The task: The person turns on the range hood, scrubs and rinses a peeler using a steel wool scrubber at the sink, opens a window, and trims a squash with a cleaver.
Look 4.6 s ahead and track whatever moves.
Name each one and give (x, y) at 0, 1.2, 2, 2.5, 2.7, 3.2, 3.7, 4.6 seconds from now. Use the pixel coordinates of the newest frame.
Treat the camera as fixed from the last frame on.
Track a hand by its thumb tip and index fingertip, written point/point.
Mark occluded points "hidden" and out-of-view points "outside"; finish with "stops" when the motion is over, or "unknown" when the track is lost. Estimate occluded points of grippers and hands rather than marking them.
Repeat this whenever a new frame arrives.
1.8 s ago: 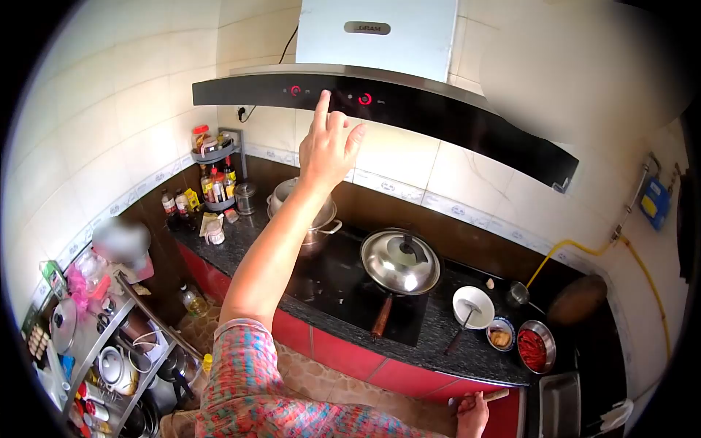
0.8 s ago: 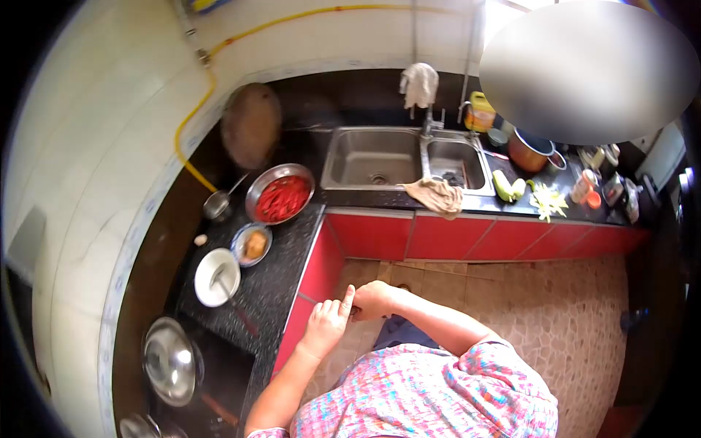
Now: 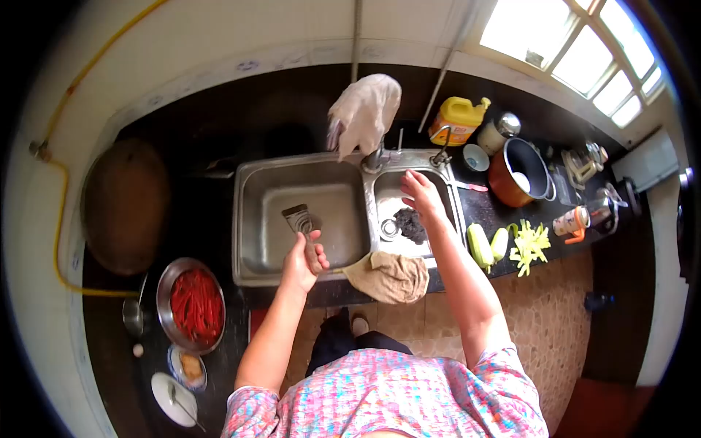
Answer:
wooden-handled metal peeler: (305, 231) (331, 208) (316, 213) (308, 220) (312, 222) (306, 217) stops
steel wool scrubber: (411, 224) (404, 217) (334, 203) (329, 207) (333, 210) (337, 212) (322, 216) (323, 214)
left hand: (297, 231)/(316, 233) (326, 196)/(333, 202) (315, 211)/(317, 221) (305, 220)/(308, 230) (313, 223)/(313, 230) (306, 222)/(310, 225) (309, 221)/(310, 224) (309, 216)/(311, 221)
right hand: (407, 172)/(405, 170) (411, 223)/(408, 209) (335, 200)/(339, 192) (333, 211)/(335, 204) (333, 204)/(336, 199) (340, 206)/(344, 203) (323, 209)/(328, 207) (325, 206)/(331, 204)

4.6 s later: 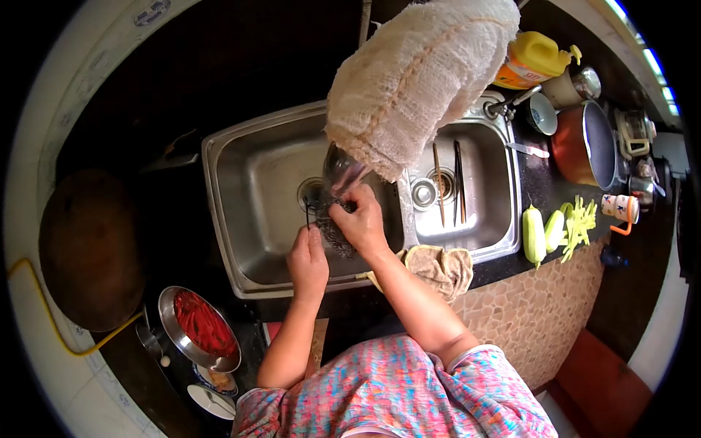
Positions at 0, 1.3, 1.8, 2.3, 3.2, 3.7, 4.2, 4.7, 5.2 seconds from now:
wooden-handled metal peeler: (311, 222) (314, 225) (293, 224) (302, 218) (313, 225) (312, 233) (313, 232) (308, 188) (308, 182)
steel wool scrubber: (334, 226) (351, 215) (359, 198) (330, 208) (340, 226) (341, 229) (342, 229) (354, 223) (327, 220)
left hand: (314, 229)/(317, 229) (317, 242)/(307, 229) (300, 239)/(288, 230) (309, 238)/(294, 223) (320, 244)/(304, 225) (318, 253)/(302, 231) (319, 251)/(303, 233) (298, 196)/(312, 185) (308, 206)/(321, 193)
right hand: (336, 208)/(344, 202) (353, 199)/(350, 190) (358, 173)/(362, 167) (335, 194)/(337, 184) (330, 203)/(330, 200) (332, 208)/(341, 201) (337, 209)/(336, 198) (354, 193)/(356, 185) (331, 203)/(333, 193)

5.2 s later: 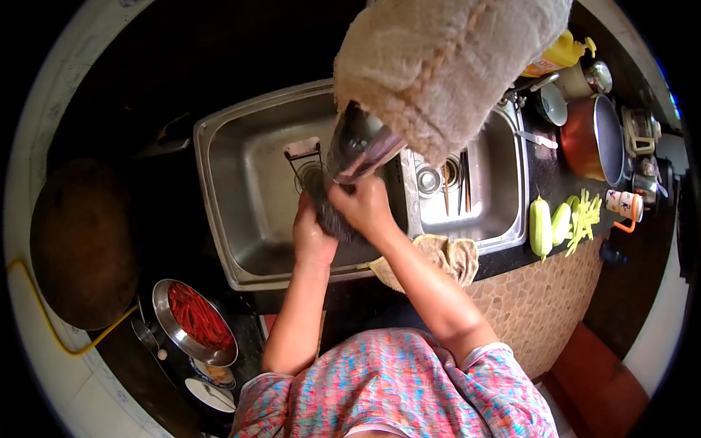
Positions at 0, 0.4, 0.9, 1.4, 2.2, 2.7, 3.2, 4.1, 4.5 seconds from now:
wooden-handled metal peeler: (307, 166) (310, 163) (314, 166) (306, 173) (293, 184) (331, 201) (338, 226) (331, 239) (335, 242)
steel wool scrubber: (328, 208) (328, 207) (381, 204) (356, 202) (448, 192) stops
left hand: (306, 193)/(321, 178) (307, 186)/(324, 174) (305, 172)/(319, 169) (334, 174)/(351, 167) (287, 195)/(303, 186) (318, 203)/(337, 211) (326, 221)/(335, 231) (318, 243)/(324, 253) (322, 245)/(328, 255)
right hand: (332, 190)/(334, 178) (328, 184)/(331, 172) (384, 165)/(385, 160) (360, 172)/(364, 163) (323, 138)/(310, 137) (390, 152)/(384, 150) (360, 190)/(349, 173) (346, 215)/(339, 208) (352, 217)/(341, 211)

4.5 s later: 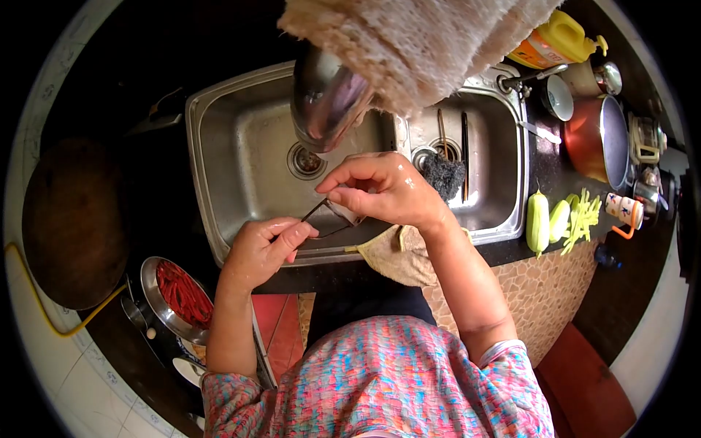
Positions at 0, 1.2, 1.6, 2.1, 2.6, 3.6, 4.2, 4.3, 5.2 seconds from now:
wooden-handled metal peeler: (319, 222) (309, 210) (310, 211) (307, 210) (312, 208) (326, 223) (327, 212) (325, 212) (316, 208)
left hand: (305, 225)/(312, 235) (289, 216)/(306, 230) (290, 219)/(305, 232) (287, 217)/(303, 229) (295, 217)/(305, 226) unknown
right hand: (337, 196)/(326, 189) (353, 205)/(345, 191) (352, 201)/(350, 189) (350, 206)/(346, 190) (352, 200)/(348, 188) (342, 188)/(335, 188) (354, 191)/(346, 171) (357, 192)/(347, 171) (351, 197)/(340, 175)

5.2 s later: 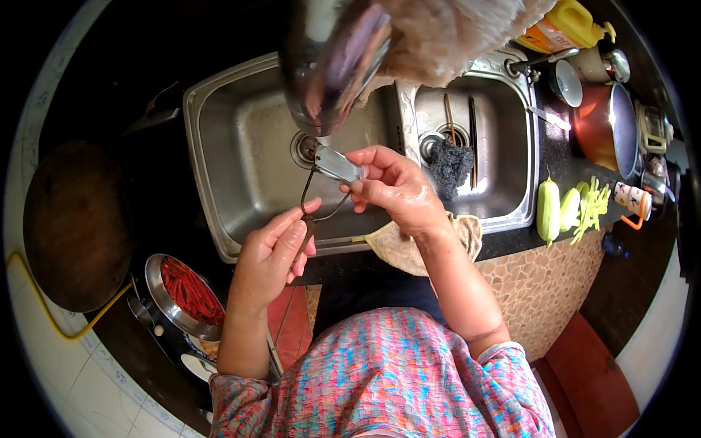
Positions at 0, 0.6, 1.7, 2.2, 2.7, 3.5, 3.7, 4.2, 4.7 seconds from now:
wooden-handled metal peeler: (320, 198) (318, 199) (339, 159) (316, 200) (318, 195) (298, 209) (308, 214) (315, 213) (315, 217)
left hand: (300, 223)/(312, 205) (299, 223)/(310, 205) (325, 152)/(353, 167) (296, 193)/(326, 206) (312, 215)/(316, 221) (278, 220)/(280, 197) (299, 230)/(294, 208) stops
right hand: (357, 186)/(344, 163) (356, 183)/(341, 162) (366, 118)/(335, 122) (353, 161)/(346, 147) (340, 174)/(339, 161) (344, 193)/(342, 163) (348, 195)/(346, 172) (357, 193)/(353, 176) (356, 193)/(356, 181)

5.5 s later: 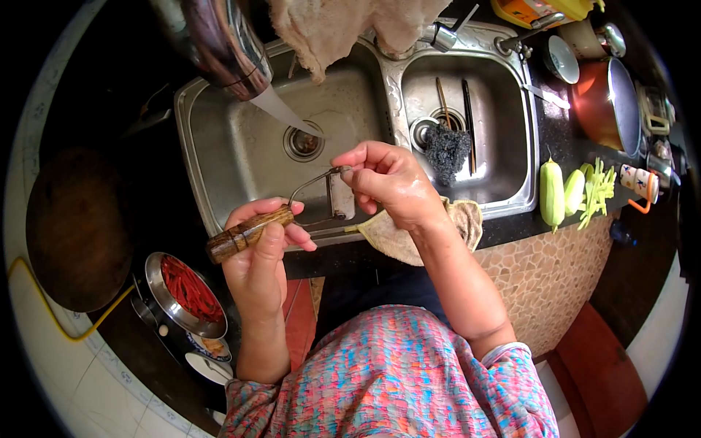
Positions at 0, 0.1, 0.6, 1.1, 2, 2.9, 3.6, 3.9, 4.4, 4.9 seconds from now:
wooden-handled metal peeler: (291, 209) (293, 210) (295, 212) (290, 201) (277, 188) (264, 176) (272, 181) (269, 183) (273, 181) (260, 183)
right hand: (345, 176)/(340, 170) (347, 177)/(340, 170) (346, 178)/(338, 169) (350, 174)/(336, 162) (329, 159)/(330, 148) (332, 166)/(329, 156) (331, 181)/(342, 180) (330, 183)/(329, 177) (331, 180)/(330, 176) (331, 184)/(327, 164)

